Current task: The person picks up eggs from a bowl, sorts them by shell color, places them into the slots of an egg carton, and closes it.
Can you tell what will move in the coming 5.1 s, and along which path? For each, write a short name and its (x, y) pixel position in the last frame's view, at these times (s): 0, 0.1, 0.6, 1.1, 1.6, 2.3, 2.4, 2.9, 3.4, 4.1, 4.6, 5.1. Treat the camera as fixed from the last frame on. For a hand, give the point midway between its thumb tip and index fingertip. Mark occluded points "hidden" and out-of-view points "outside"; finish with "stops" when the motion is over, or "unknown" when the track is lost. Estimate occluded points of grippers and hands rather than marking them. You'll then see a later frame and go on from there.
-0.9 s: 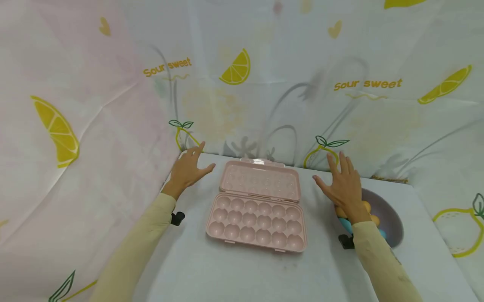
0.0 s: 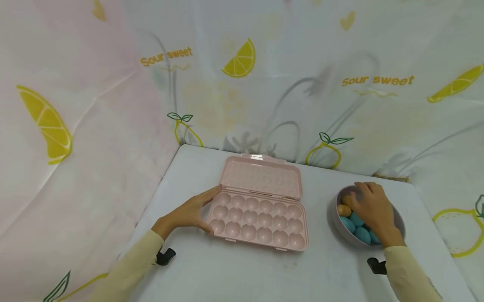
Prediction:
blue egg: (357, 219) (357, 219) (357, 219) (357, 219) (357, 219) (356, 216) (356, 216) (359, 216) (357, 202) (313, 182) (270, 188) (237, 193)
right hand: (352, 191) (354, 193) (358, 202) (363, 225) (358, 225) (353, 217) (353, 216) (357, 215) (352, 202) (309, 183) (264, 188) (230, 193)

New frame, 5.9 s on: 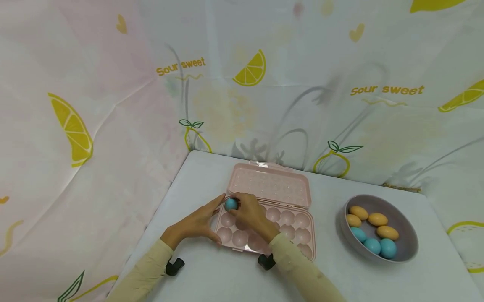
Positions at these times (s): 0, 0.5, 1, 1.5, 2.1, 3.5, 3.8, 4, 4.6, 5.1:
blue egg: (358, 234) (358, 234) (358, 234) (358, 234) (358, 234) (358, 234) (356, 232) (356, 231) (357, 224) (352, 205)
right hand: (223, 205) (225, 203) (235, 199) (270, 200) (331, 201) (351, 231) (353, 231) (353, 232) (352, 226) (345, 204)

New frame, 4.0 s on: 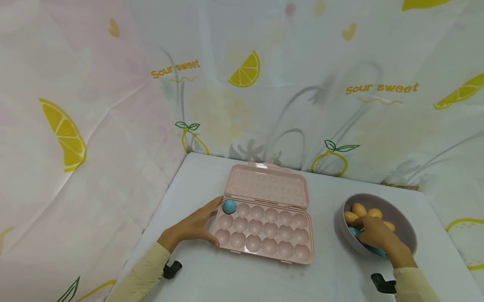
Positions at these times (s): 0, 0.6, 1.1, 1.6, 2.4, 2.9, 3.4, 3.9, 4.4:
blue egg: (354, 231) (355, 224) (348, 204) (318, 196) (265, 200) (247, 204) (244, 207) stops
right hand: (351, 232) (350, 226) (342, 203) (312, 196) (259, 201) (241, 205) (237, 209) stops

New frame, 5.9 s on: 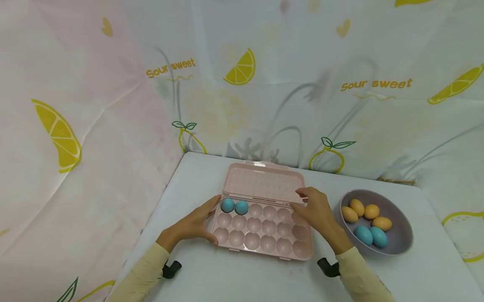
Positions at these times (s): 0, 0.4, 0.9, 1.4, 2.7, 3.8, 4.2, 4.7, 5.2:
blue egg: (363, 235) (363, 235) (363, 235) (363, 235) (363, 230) (361, 219) (354, 208) (326, 201) (298, 199)
right hand: (290, 199) (316, 203) (343, 214) (359, 226) (361, 234) (357, 218) (346, 207) (320, 199) (292, 199)

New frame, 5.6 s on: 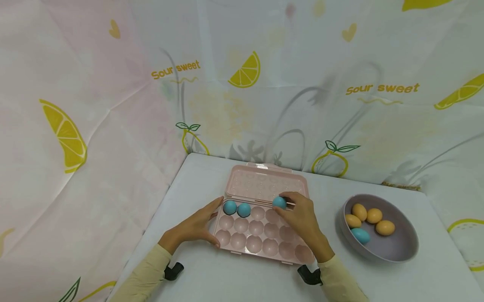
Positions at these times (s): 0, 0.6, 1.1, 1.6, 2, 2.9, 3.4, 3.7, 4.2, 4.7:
blue egg: (279, 203) (262, 207) (259, 211) stops
right hand: (272, 204) (255, 208) (252, 210) (252, 212) (252, 212) (265, 205) (290, 202) (311, 204) (343, 209) (358, 226)

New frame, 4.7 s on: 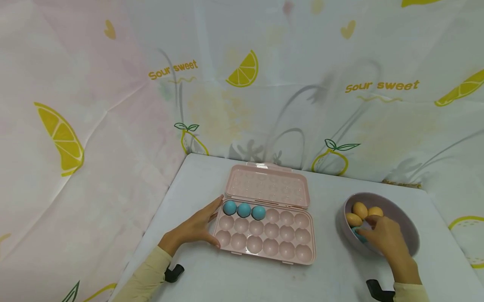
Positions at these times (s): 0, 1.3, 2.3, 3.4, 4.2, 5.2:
blue egg: (359, 234) (360, 231) (363, 230) (346, 203) (309, 201) (279, 206)
right hand: (359, 225) (356, 230) (358, 227) (342, 202) (305, 201) (274, 206)

